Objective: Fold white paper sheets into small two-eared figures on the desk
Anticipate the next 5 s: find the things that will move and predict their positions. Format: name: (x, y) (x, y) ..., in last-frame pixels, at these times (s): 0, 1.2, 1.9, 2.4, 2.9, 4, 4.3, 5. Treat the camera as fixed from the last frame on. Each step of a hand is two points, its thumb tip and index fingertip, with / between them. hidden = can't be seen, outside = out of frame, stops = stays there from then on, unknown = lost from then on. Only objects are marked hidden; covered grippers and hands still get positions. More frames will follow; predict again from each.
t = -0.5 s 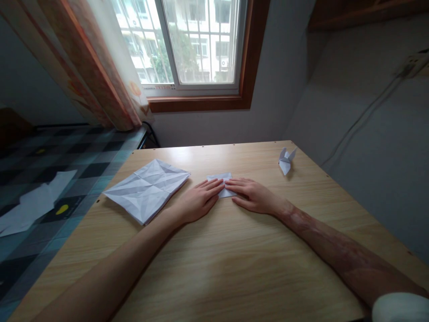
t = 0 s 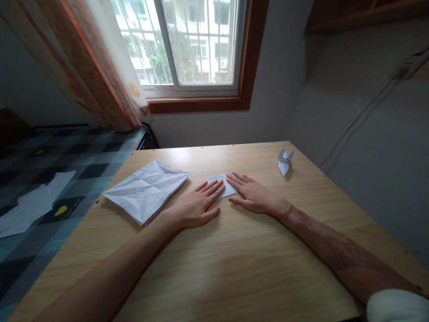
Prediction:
white folded paper sheet: (223, 185) (223, 187) (222, 192) (221, 188) (222, 190) (226, 200) (227, 198) (228, 196)
left hand: (220, 210)/(228, 188) (218, 199)/(221, 182) (225, 208)/(221, 193) (219, 197)/(217, 200) (211, 181)/(211, 186) (219, 195)/(224, 187) (208, 188)/(213, 192) (218, 199)/(219, 193)
right hand: (230, 200)/(225, 179) (233, 193)/(225, 179) (237, 189)/(230, 188) (236, 194)/(230, 190) (238, 188)/(241, 195) (235, 188)/(238, 193) (242, 180)/(243, 183) (244, 178)/(245, 177)

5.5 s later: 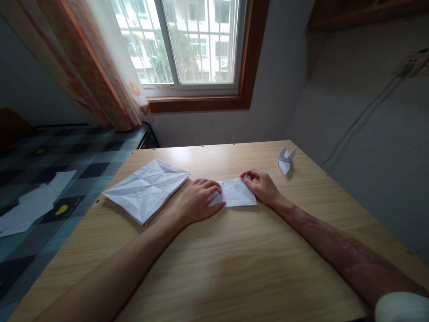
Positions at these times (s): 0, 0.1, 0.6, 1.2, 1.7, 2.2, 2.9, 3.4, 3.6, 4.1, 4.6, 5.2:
white folded paper sheet: (231, 193) (229, 193) (229, 190) (225, 191) (226, 190) (222, 191) (223, 188) (226, 182) (232, 186) (230, 189) (224, 193) (225, 192)
left hand: (224, 203)/(222, 196) (225, 204)/(221, 195) (226, 206)/(227, 192) (224, 201)/(227, 187) (221, 201)/(229, 198) (230, 214)/(223, 203) (211, 207)/(216, 202) (218, 183)/(219, 183) (219, 186)/(216, 191) (218, 198)/(228, 193) (216, 197)/(227, 187) (222, 198)/(226, 190)
right hand: (243, 179)/(241, 179) (243, 179)/(240, 181) (238, 184)/(239, 174) (235, 199)/(224, 190) (237, 192)/(231, 196) (237, 191)/(229, 187) (233, 201)/(226, 189) (239, 181)/(241, 170) (244, 175)/(248, 164) (240, 184)/(235, 173) (234, 200)/(222, 188) (232, 199)/(225, 191)

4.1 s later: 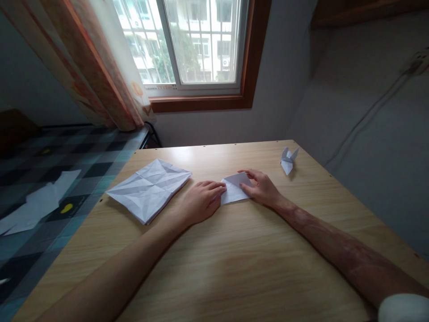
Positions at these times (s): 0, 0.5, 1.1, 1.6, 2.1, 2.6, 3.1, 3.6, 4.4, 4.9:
left hand: (220, 198)/(229, 193) (218, 197)/(228, 187) (223, 198)/(228, 190) (227, 204)/(226, 193) (223, 201)/(226, 194) (218, 192)/(221, 190) (216, 183)/(219, 183) (216, 190)/(216, 187) (212, 187)/(212, 178) (216, 187)/(216, 178)
right hand: (241, 184)/(237, 173) (235, 200)/(224, 188) (234, 199)/(227, 191) (232, 202)/(229, 194) (234, 196)/(229, 193) (232, 198)/(228, 188) (230, 194)/(235, 186) (234, 190)/(236, 191) (238, 187)/(234, 187) (238, 187)/(231, 185)

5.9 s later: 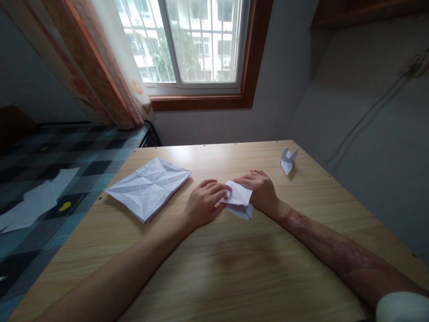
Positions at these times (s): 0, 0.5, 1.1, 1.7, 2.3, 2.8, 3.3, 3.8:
white folded paper sheet: (237, 198) (231, 193) (226, 197) (221, 197) (223, 198) (226, 198) stops
left hand: (225, 200)/(226, 203) (219, 196)/(224, 189) (214, 193)/(220, 187) (208, 192)/(216, 188) (214, 193)/(219, 188) (212, 198)/(224, 186) (212, 197)/(223, 190) (222, 203)/(229, 185)
right hand: (238, 187)/(232, 184) (240, 193)/(226, 180) (231, 198)/(221, 184) (231, 200)/(218, 183) (234, 197)/(222, 183) (240, 193)/(222, 182) (237, 195)/(223, 186) (233, 200)/(224, 181)

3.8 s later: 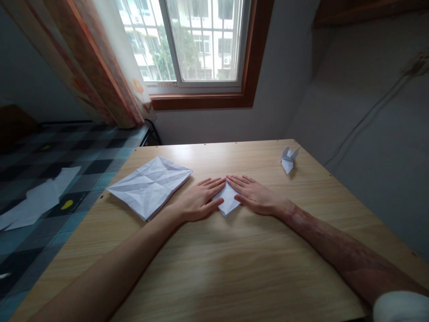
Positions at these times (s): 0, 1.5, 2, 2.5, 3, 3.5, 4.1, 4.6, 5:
white folded paper sheet: (227, 197) (227, 190) (226, 189) (230, 186) (227, 186) (224, 183) (228, 187) (227, 191) (226, 191)
left hand: (223, 201)/(230, 184) (225, 198)/(224, 188) (223, 195)/(222, 189) (220, 191)/(225, 189) (223, 196)/(224, 192) (220, 192)/(219, 189) (222, 196)/(232, 193) (223, 199)/(231, 189) (222, 198)/(229, 183)
right hand: (233, 199)/(225, 180) (235, 196)/(233, 186) (235, 195)/(238, 197) (237, 187)/(241, 181) (236, 188)/(244, 186) (238, 184)/(237, 182) (236, 188)/(239, 186) (234, 193)/(224, 183) (230, 201)/(222, 181)

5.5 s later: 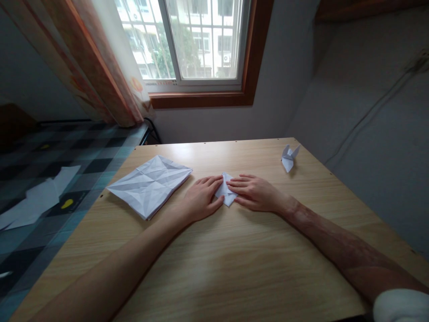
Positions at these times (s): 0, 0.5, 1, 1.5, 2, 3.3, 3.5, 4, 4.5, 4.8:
left hand: (223, 197)/(228, 182) (224, 197)/(228, 182) (225, 195)/(222, 180) (216, 188)/(218, 178) (220, 189)/(225, 183) (221, 190)/(226, 185) (222, 190)/(228, 189) (224, 194)/(235, 190) (226, 199)/(229, 194) (228, 202)/(226, 189)
right hand: (236, 201)/(224, 193) (237, 194)/(225, 187) (233, 192)/(224, 178) (236, 190)/(225, 179) unknown

